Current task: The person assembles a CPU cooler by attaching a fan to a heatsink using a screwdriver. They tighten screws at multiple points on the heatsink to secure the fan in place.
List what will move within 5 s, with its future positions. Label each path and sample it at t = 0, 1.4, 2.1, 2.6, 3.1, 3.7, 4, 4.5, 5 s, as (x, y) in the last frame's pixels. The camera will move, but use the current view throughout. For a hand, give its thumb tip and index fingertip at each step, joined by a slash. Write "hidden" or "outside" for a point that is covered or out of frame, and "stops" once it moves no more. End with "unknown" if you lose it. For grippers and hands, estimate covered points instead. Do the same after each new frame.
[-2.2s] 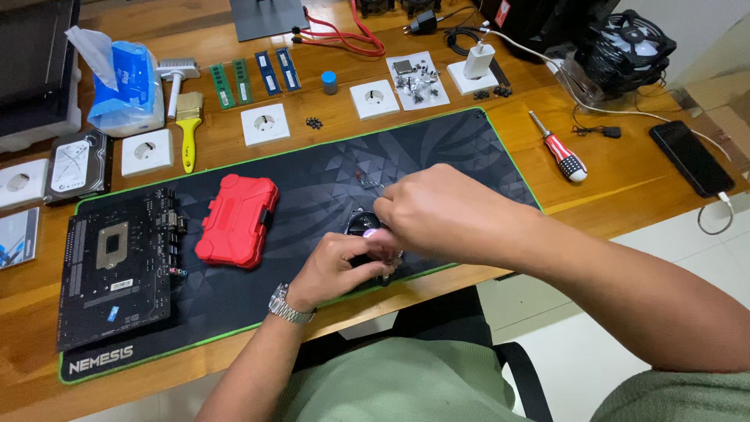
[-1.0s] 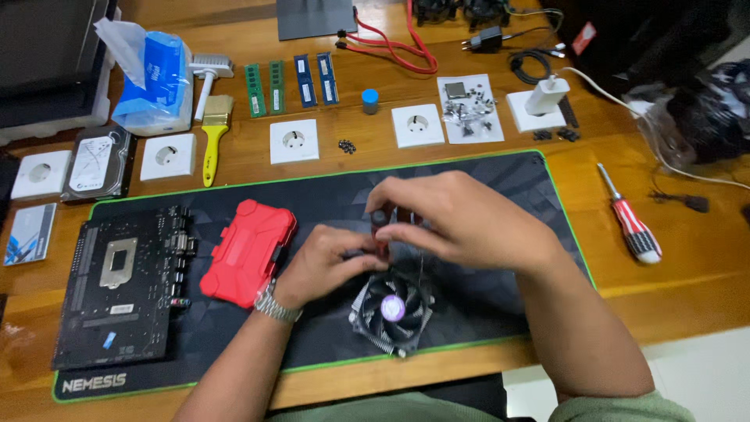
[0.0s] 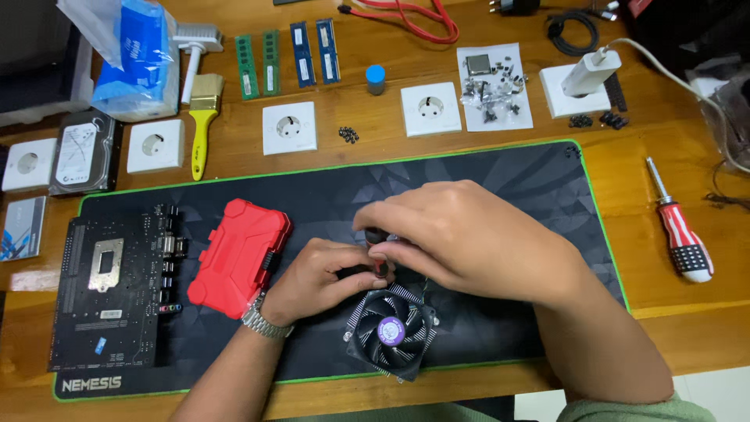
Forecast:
small red screwdriver with black cap: (379, 251) (382, 275) (379, 272) (381, 275) (382, 281) stops
right hand: (377, 249)/(370, 232) (384, 274)/(385, 258) (377, 245)/(409, 244) (384, 288)/(403, 266) (383, 268)/(419, 267) (377, 267)/(429, 268) (368, 267)/(419, 266) (387, 290)/(413, 271) (382, 271)/(414, 263)

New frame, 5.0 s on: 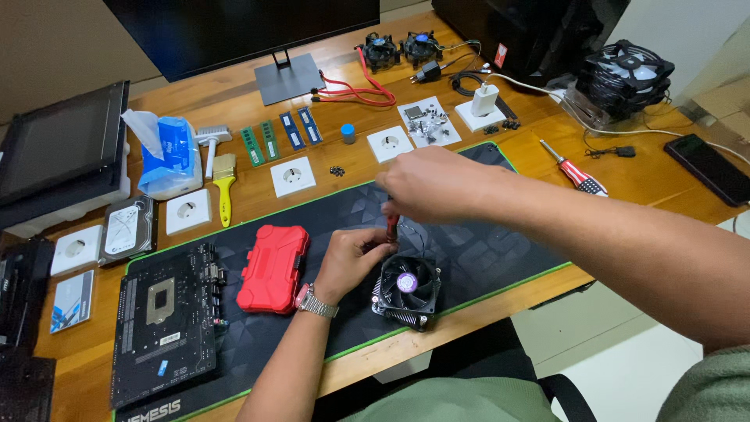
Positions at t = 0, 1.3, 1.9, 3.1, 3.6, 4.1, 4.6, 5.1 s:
CPU cooler with black fan and purple label: (405, 288) (405, 288) (405, 288) (410, 292) (410, 292) (409, 300) (416, 314) (412, 305)
small red screwdriver with black cap: (391, 224) (392, 225) (392, 219) (364, 273) (367, 274) hidden hidden hidden
left hand: (393, 245)/(395, 237) (393, 246)/(394, 237) (393, 244)/(397, 237) (374, 293)/(375, 288) (376, 294)/(376, 290) (373, 295)/(373, 295) (373, 294)/(376, 290) (423, 339)/(381, 276)
right hand: (388, 203)/(406, 197) (391, 207)/(417, 198) (399, 214)/(395, 203) (363, 264)/(364, 259) (367, 269)/(363, 261) (380, 272)/(372, 274) (379, 278)/(373, 278) (390, 274)/(382, 266)

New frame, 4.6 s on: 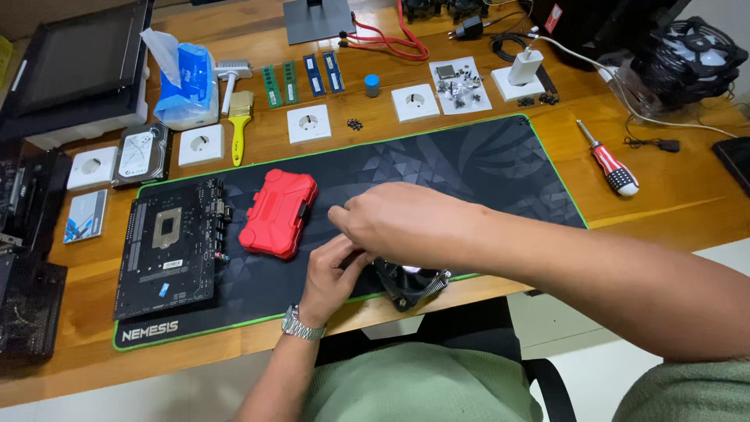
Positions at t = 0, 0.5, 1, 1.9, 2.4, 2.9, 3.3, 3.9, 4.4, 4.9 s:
CPU cooler with black fan and purple label: (411, 278) (410, 268) (398, 237) stops
left hand: (372, 251)/(375, 248) (414, 302)/(382, 235) (372, 218)/(379, 204) (367, 208)/(379, 207) stops
right hand: (379, 234)/(372, 233) (390, 232)/(383, 223) (369, 201)/(364, 185) (369, 187)/(373, 174) (349, 160)/(386, 171) (373, 178)/(369, 176) (373, 177)/(377, 175) (362, 166)/(379, 164) (362, 180)/(372, 174) (377, 181)/(365, 177)

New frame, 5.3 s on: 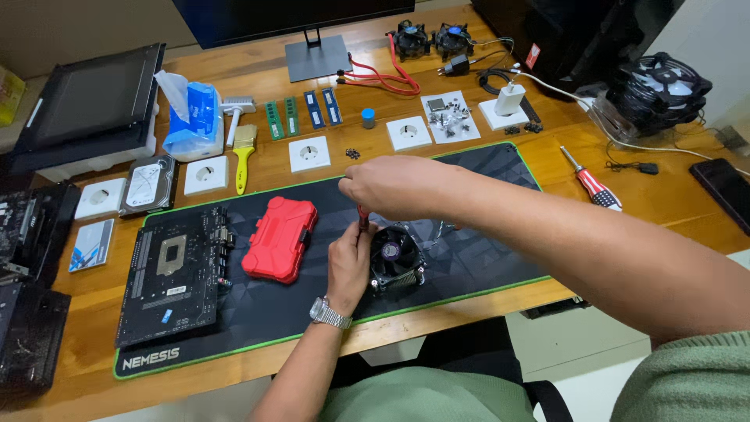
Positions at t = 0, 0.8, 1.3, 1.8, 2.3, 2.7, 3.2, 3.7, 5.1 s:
left hand: (369, 227)/(376, 226) (365, 230)/(373, 229) (366, 229)/(374, 231) (365, 234)/(370, 235) (362, 236)/(371, 233) (363, 235)/(369, 233) (365, 231)/(371, 234) (365, 239)/(372, 243) (363, 244)/(362, 238)
right hand: (371, 200)/(369, 197) (355, 207)/(375, 198) (360, 199)/(376, 198) (360, 217)/(356, 213) (366, 219)/(383, 217) (361, 214)/(378, 212) (365, 216)/(378, 213) (348, 229)/(352, 225) (357, 216)/(361, 219)

